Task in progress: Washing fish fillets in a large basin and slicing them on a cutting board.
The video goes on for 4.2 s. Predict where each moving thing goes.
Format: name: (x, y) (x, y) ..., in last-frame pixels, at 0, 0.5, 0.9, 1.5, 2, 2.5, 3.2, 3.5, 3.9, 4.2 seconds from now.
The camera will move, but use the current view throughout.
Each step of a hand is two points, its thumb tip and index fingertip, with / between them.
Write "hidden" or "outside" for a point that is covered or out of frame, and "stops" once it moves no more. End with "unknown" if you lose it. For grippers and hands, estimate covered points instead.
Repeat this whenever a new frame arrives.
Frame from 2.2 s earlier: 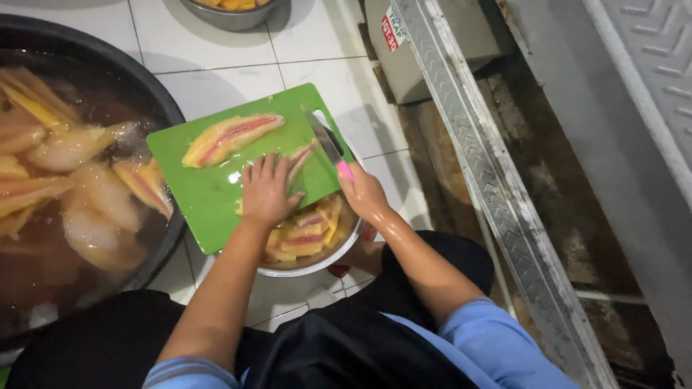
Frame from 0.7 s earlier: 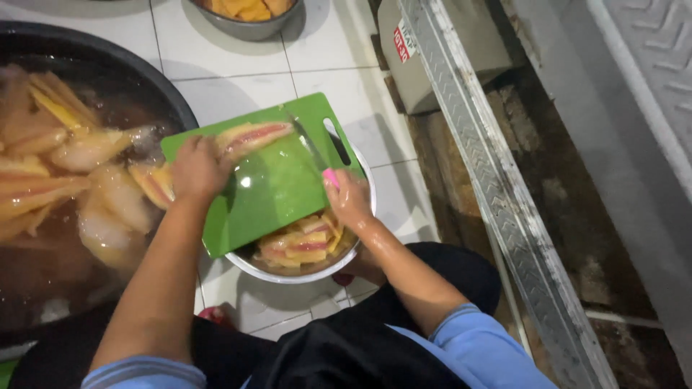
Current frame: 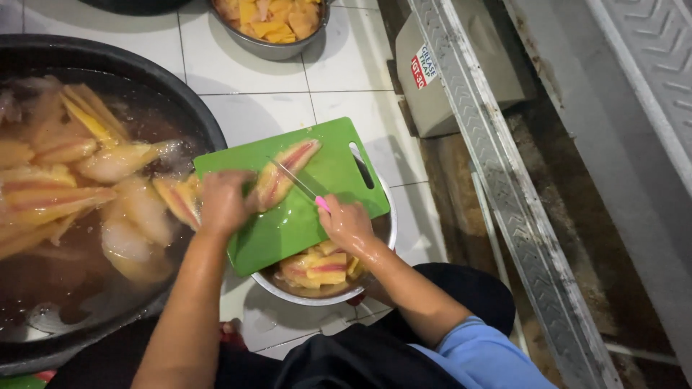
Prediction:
knife with pink handle: (305, 188) (302, 189) (282, 179) (344, 178) (346, 177) (354, 180) (379, 168) (370, 174) (374, 169) (368, 165)
pale fish fillet with pink stripe: (278, 177) (273, 179) (275, 175) (292, 160) (303, 154) (339, 209) hidden hidden hidden hidden
left hand: (252, 193)/(250, 176) (281, 196)/(259, 172) (282, 196)/(262, 173) (316, 250)/(312, 224) (304, 185)/(291, 154) (333, 229)/(341, 204) (309, 256)/(312, 227) (250, 225)/(206, 209) (276, 226)/(234, 209) (258, 236)/(227, 211)
right hand: (321, 208)/(328, 210) (319, 206)/(332, 206) (299, 197)/(311, 195) (349, 203)/(354, 210) (351, 203)/(355, 205) (357, 195)/(353, 204) (381, 185)/(375, 190) (376, 188)/(377, 197) (376, 185)/(382, 189) (367, 183)/(376, 184)

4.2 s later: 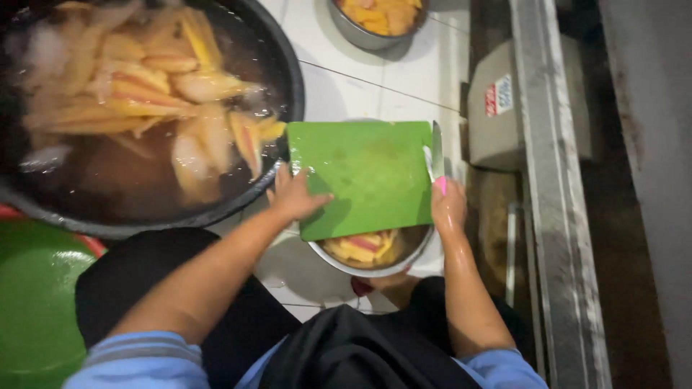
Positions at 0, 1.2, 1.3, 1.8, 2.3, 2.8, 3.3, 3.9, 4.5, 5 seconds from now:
knife with pink handle: (439, 168) (381, 149) (382, 149) (380, 149) (381, 150) (385, 150) (425, 157) (393, 172) (391, 170) (400, 196)
small yellowish fish fillet: hidden hidden hidden hidden hidden (184, 120) (385, 151) (365, 163) (373, 163) (374, 165)
left hand: (328, 195)/(305, 165) (142, 160)/(96, 141) (142, 162)/(99, 146) (185, 148)/(164, 141) (181, 167)/(177, 169) (183, 116)/(183, 111) (377, 156)/(377, 151) (334, 161)/(337, 149) (367, 180)/(360, 160) (371, 182)/(365, 149)
right hand: (434, 183)/(439, 187) (387, 165)/(392, 163) (388, 165)/(394, 164) (389, 166)/(395, 161) (391, 170)/(399, 164) (392, 174)/(399, 167) (424, 181)/(423, 178) (396, 203)/(400, 196) (395, 203)/(395, 182) (405, 228)/(405, 205)

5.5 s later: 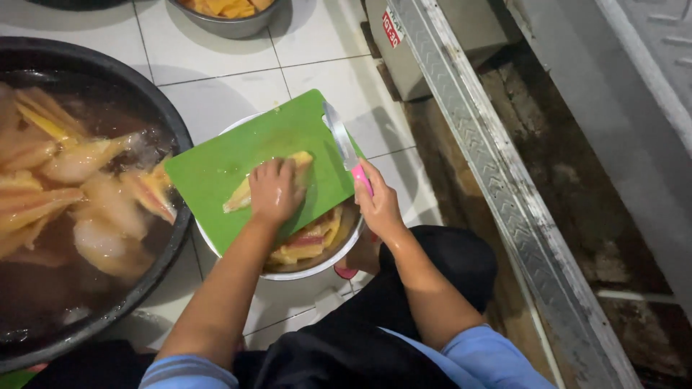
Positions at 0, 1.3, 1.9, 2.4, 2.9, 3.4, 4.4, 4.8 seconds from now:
knife with pink handle: (348, 152) (342, 162) (340, 179) (319, 181) (292, 169) stops
small yellowish fish fillet: (267, 182) (291, 224) hidden hidden hidden hidden hidden hidden
left hand: (302, 191)/(292, 167) (314, 249)/(314, 217) (182, 227)/(187, 207) outside (3, 333)/outside outside outside outside
right hand: (360, 185)/(361, 161) (354, 192)/(355, 167) (354, 209)/(355, 183) (337, 217)/(336, 191) (308, 198)/(300, 177) (82, 284)/(66, 272) (68, 334)/(53, 322) (109, 325)/(81, 316)

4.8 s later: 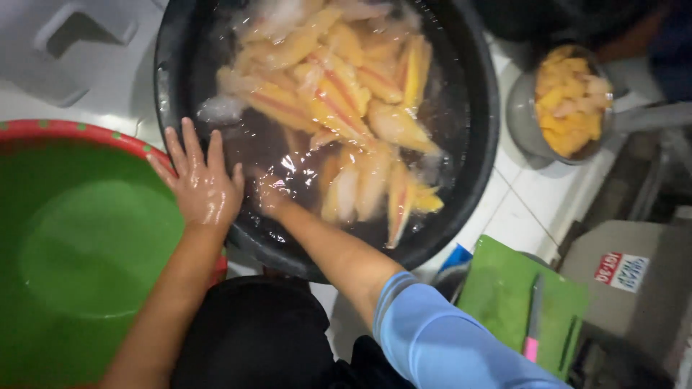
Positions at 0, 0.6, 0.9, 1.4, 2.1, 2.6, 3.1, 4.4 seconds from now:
knife with pink handle: (534, 319) (534, 319) (534, 319) (534, 319) (560, 338) (512, 319) (504, 292) (573, 327)
slim fish fillet with pink stripe: hidden (341, 227) (471, 292) (526, 312) (479, 280) (497, 294) (500, 294) (519, 331)
left hand: (235, 168)/(216, 134) (308, 241)/(326, 194) (438, 306)/(453, 266) (489, 321)/(480, 297) (465, 258)/(467, 238) (486, 307)/(486, 276) (486, 307)/(486, 283) (474, 357)/(485, 344)
right hand: (252, 203)/(245, 175) (372, 247)/(363, 232) (523, 317)/(518, 293) (581, 332)/(582, 322) (564, 371)/(569, 360) (510, 363)/(522, 335) (488, 335)/(507, 308) (495, 335)/(511, 320)

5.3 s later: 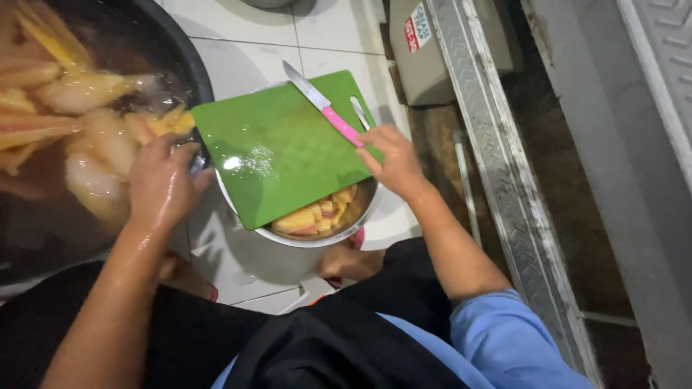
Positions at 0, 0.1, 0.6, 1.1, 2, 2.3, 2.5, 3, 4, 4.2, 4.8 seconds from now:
bright yellow fish fillet: (52, 38) (52, 38) (52, 38) (52, 38) (52, 38) (52, 38) (52, 38) (52, 38) (137, 81) (157, 112) (173, 131)
left hand: (206, 175)/(193, 148) (209, 175)/(195, 152) (47, 146)/(22, 135) (82, 160)/(63, 148) (78, 146)/(77, 146) (91, 149)/(77, 139) (73, 148)/(71, 135) (79, 149)/(82, 130) (91, 155)/(95, 136) (94, 162)/(96, 138) (108, 158)/(101, 146)
right hand: (363, 152)/(359, 140) (359, 136)/(358, 128) (285, 116)/(285, 113) (287, 140)/(286, 119) (59, 145)/(26, 121) (17, 137)/outside (44, 129)/(32, 83) (29, 161)/(4, 110) (130, 125)/(129, 95) (174, 140)/(169, 115) (198, 141)/(192, 133)

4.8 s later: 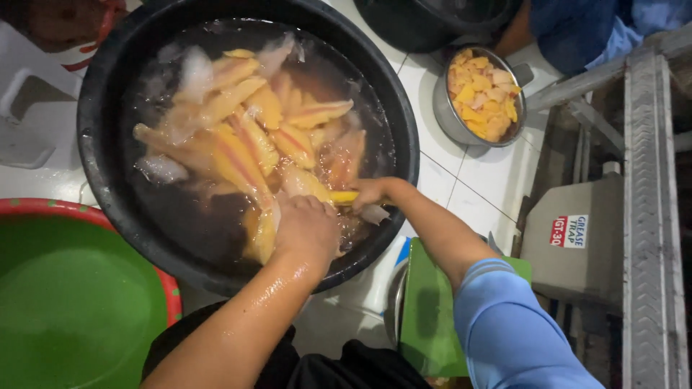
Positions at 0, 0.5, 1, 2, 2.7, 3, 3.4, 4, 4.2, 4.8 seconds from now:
knife with pink handle: (493, 242) (493, 242) (493, 242) (493, 242) (482, 272) (461, 319) (485, 332) (454, 316) (442, 321) (430, 322)
bright yellow fish fillet: (342, 197) (391, 191) (460, 296) (477, 312) (479, 334) (464, 326) (460, 303) (464, 336) (456, 329) (461, 328)
left hand: (323, 226)/(319, 207) (323, 213)/(316, 207) (432, 240)/(436, 241) (445, 272)/(445, 267) (446, 334)/(460, 287) (439, 331)/(453, 300) (441, 309)/(447, 286) (443, 321)/(445, 285) (440, 344)/(448, 303) (520, 319)/(517, 292)
right hand: (353, 215)/(347, 200) (390, 183)/(377, 182) (435, 307)/(455, 270) (469, 314)/(476, 291) (505, 317)/(508, 299) (496, 358)/(490, 337) (518, 380)/(520, 352) outside/(503, 362) outside/(483, 364) (457, 367)/(466, 368)

